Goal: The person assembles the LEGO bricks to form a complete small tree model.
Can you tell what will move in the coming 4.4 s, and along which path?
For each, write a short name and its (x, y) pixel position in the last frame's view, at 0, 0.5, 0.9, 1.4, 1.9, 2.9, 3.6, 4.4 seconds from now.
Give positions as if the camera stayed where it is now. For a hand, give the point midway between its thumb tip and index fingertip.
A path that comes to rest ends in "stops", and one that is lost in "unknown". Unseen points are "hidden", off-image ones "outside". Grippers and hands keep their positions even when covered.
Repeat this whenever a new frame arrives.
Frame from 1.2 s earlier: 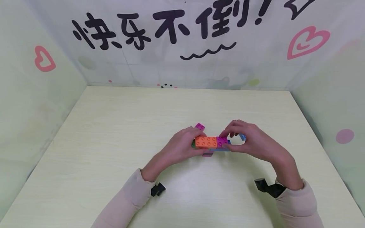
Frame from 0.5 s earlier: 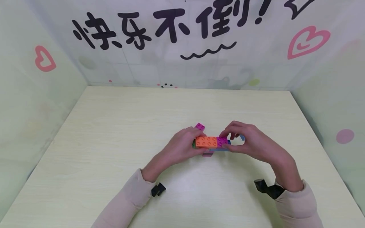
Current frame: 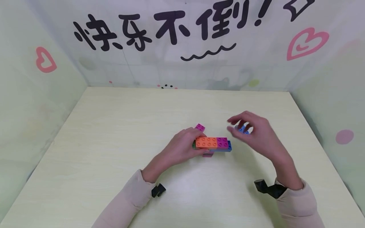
light blue 2x4 brick: (242, 131) (242, 131) (241, 132) (240, 127) (230, 122) (213, 139) stops
right hand: (231, 128) (249, 129) (246, 136) (245, 131) (236, 126) (220, 143) (220, 143) (223, 141)

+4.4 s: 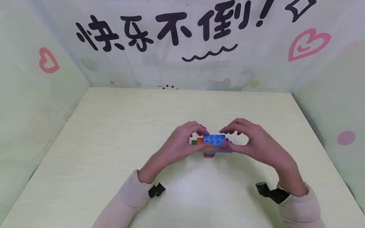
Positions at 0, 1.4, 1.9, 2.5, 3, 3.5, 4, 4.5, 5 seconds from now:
small magenta 2x2 brick: (202, 127) (202, 127) (202, 127) (202, 127) (203, 128) (217, 134) (218, 137) stops
left hand: (209, 142) (209, 142) (205, 132) (202, 129) (202, 128) (215, 136) (216, 141) stops

